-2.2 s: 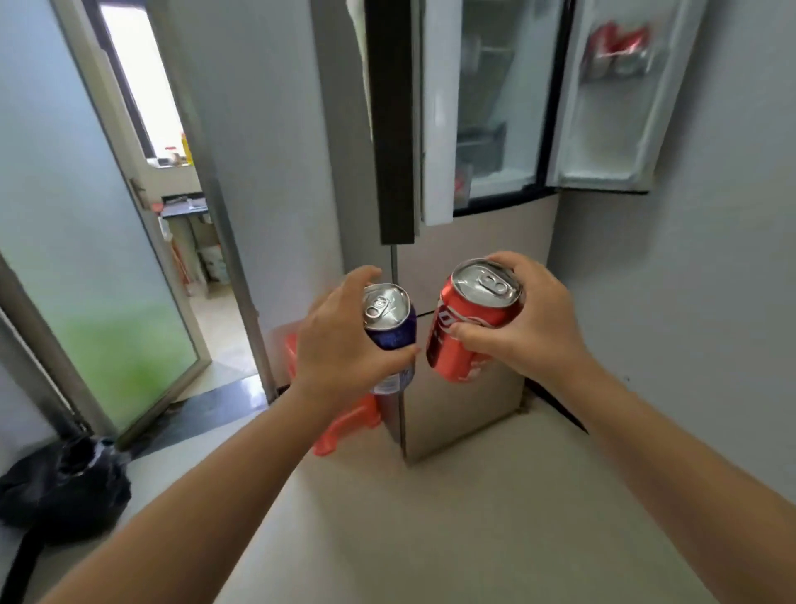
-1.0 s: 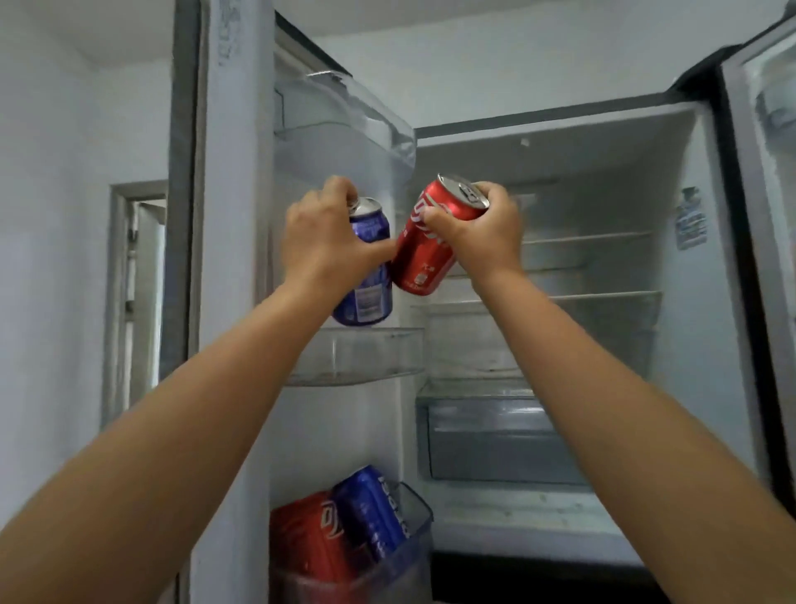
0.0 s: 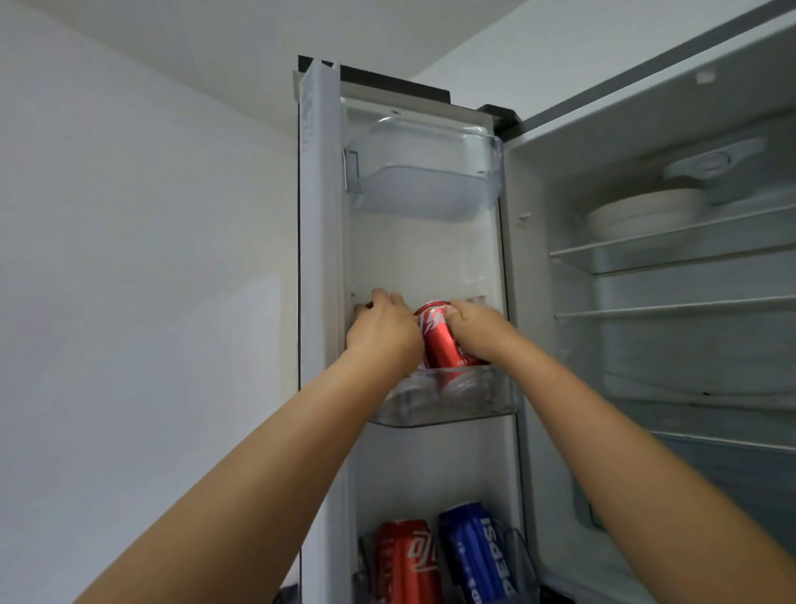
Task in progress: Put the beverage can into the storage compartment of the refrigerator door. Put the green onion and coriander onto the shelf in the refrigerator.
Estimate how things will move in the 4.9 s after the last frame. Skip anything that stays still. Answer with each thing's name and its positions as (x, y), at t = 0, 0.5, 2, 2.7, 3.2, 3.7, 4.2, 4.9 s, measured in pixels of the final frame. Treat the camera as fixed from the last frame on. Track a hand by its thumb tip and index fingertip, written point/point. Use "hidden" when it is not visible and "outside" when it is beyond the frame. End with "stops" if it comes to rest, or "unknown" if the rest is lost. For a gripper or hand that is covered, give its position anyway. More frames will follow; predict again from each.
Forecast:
blue Pepsi can: (408, 374) (397, 354) stops
left hand: (400, 311)/(393, 295) (384, 373)/(365, 375) outside outside outside outside outside outside
right hand: (448, 302)/(443, 310) (441, 355)/(438, 351) outside outside outside outside outside outside

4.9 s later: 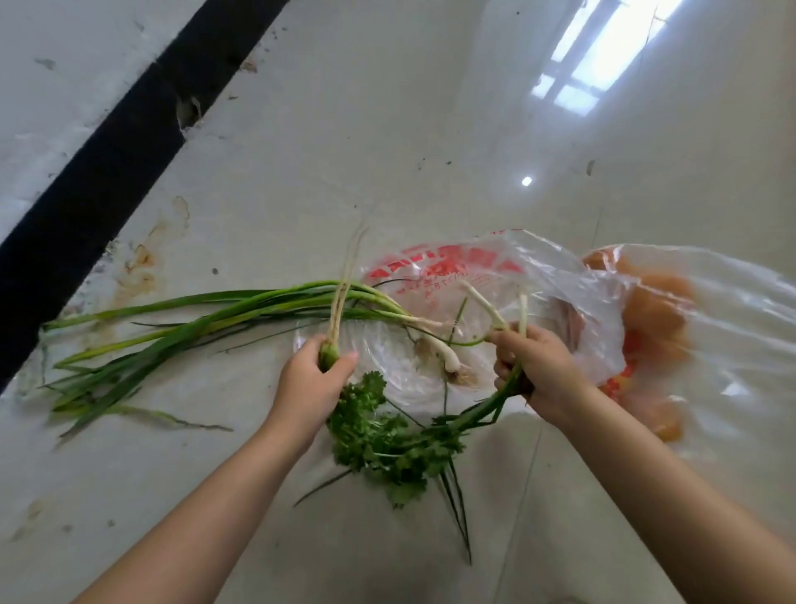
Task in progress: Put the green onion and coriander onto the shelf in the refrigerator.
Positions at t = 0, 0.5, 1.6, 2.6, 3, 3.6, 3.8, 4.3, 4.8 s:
bunch of coriander: (358, 417) (344, 430) hidden hidden hidden hidden hidden hidden hidden
bunch of thin green onions: (491, 401) (434, 397) hidden hidden hidden hidden hidden hidden hidden
right hand: (486, 338)/(489, 343) (421, 338)/(422, 346) unknown

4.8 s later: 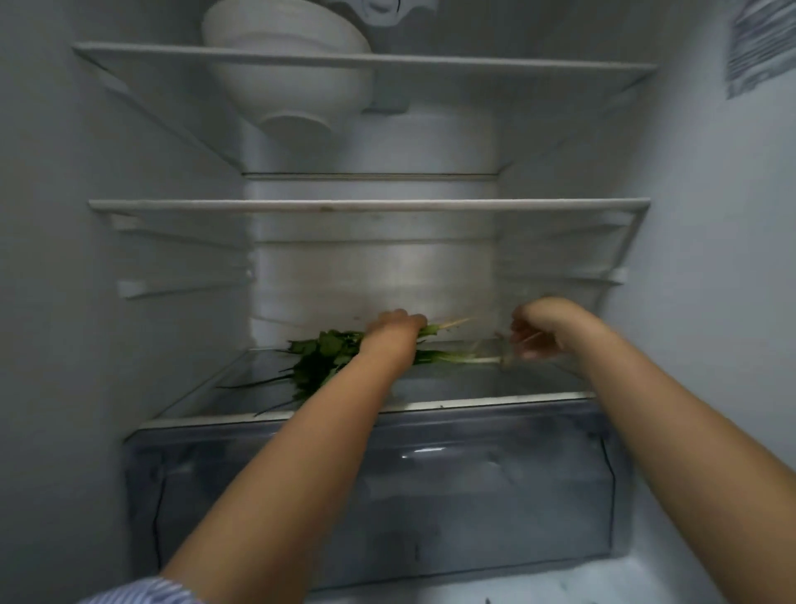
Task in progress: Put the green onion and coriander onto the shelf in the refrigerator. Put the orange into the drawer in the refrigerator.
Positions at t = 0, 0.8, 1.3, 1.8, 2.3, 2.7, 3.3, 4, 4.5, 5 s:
bunch of coriander: (336, 349) (349, 372) (349, 372) (349, 372) (349, 372) hidden hidden hidden hidden hidden
clear refrigerator drawer: (398, 496) (386, 508) outside outside outside hidden hidden hidden hidden hidden
left hand: (403, 344)/(419, 318) (406, 421)/(377, 443) outside outside unknown
right hand: (512, 318)/(513, 332) (476, 487)/(498, 443) outside outside unknown

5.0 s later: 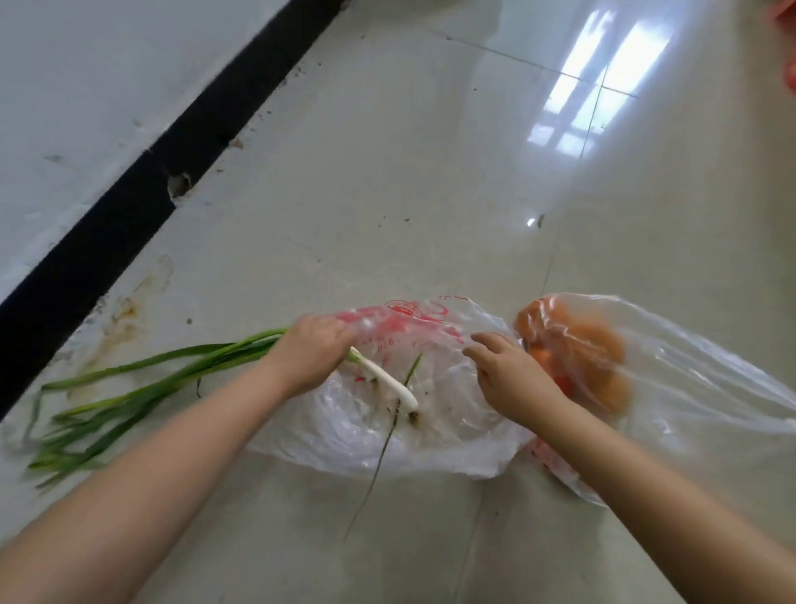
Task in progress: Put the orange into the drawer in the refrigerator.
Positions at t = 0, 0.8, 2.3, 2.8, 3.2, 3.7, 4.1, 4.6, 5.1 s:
long thick green onion stalks: (230, 355) (364, 365) (487, 450) (505, 456) (731, 531) hidden hidden hidden hidden
orange: (613, 481) (613, 481) (580, 462) (614, 430) outside hidden hidden hidden hidden
left hand: (336, 352)/(349, 350) (428, 294)/(444, 277) (505, 341)/(491, 334) (523, 352)/(508, 342) (670, 334)/(670, 336) unknown
right hand: (478, 358)/(458, 339) (760, 336)/(735, 325) (581, 467)/(585, 428) (590, 458)/(621, 399) outside unknown

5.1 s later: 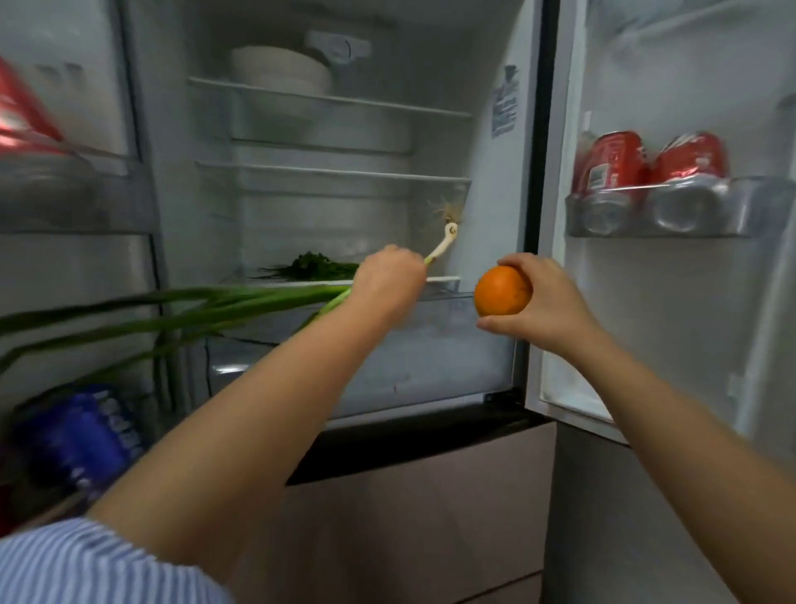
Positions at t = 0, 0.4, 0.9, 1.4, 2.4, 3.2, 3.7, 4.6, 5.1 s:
long thick green onion stalks: (267, 301) (334, 225) (342, 206) (323, 245) (334, 255) (334, 255) (334, 255) hidden hidden
orange: (502, 293) (451, 246) (435, 239) (426, 245) (268, 357) (317, 328) hidden hidden hidden
left hand: (402, 268)/(407, 257) (405, 230)/(406, 227) (399, 240)/(401, 240) (400, 253)/(395, 242) (243, 282)/(238, 284) (299, 284)/(287, 285) outside unknown
right hand: (473, 322)/(491, 258) (435, 266)/(442, 232) (427, 254)/(429, 227) (422, 263)/(417, 238) (272, 358)/(260, 332) (353, 270)/(359, 266) outside/(65, 589) unknown

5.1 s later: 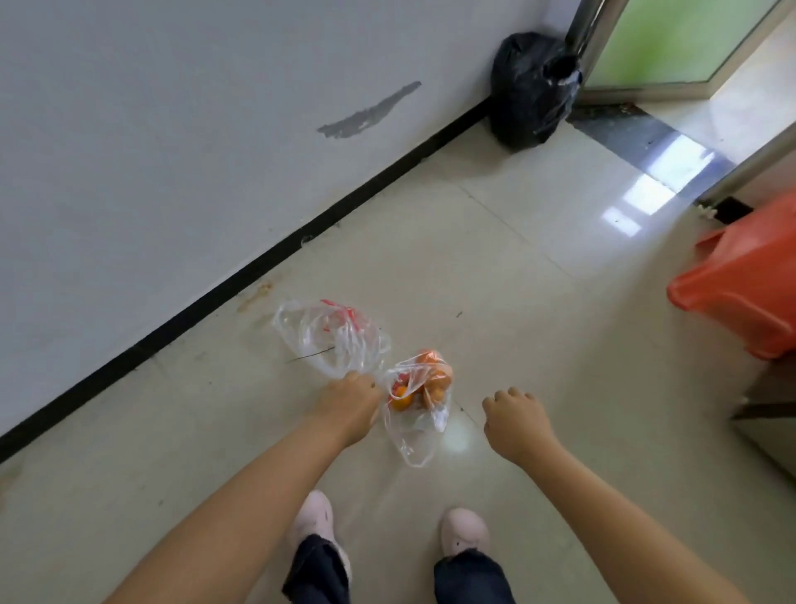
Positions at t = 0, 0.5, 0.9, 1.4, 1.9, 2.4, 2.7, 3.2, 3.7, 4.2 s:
orange: (438, 376) (438, 376) (438, 376) (431, 379) (445, 400) (444, 400) (446, 401) (441, 403) (468, 399) outside
orange: (399, 399) (399, 399) (399, 399) (399, 399) (399, 399) (399, 399) (399, 399) (403, 405) (423, 382) outside
left hand: (377, 400)/(380, 386) (394, 400)/(395, 403) (407, 407)/(402, 383) (380, 372)/(380, 374) (390, 402)/(388, 399) (393, 383)/(403, 390) (381, 395)/(384, 391) (396, 415)/(407, 395) (429, 403)/(432, 364) outside
right hand: (492, 411)/(489, 402) (426, 429)/(421, 419) (436, 395)/(443, 387) (422, 383)/(420, 360) (429, 412)/(433, 383) (426, 411)/(440, 386) (425, 410)/(442, 389) (425, 413)/(438, 388) (445, 407)/(467, 378) outside

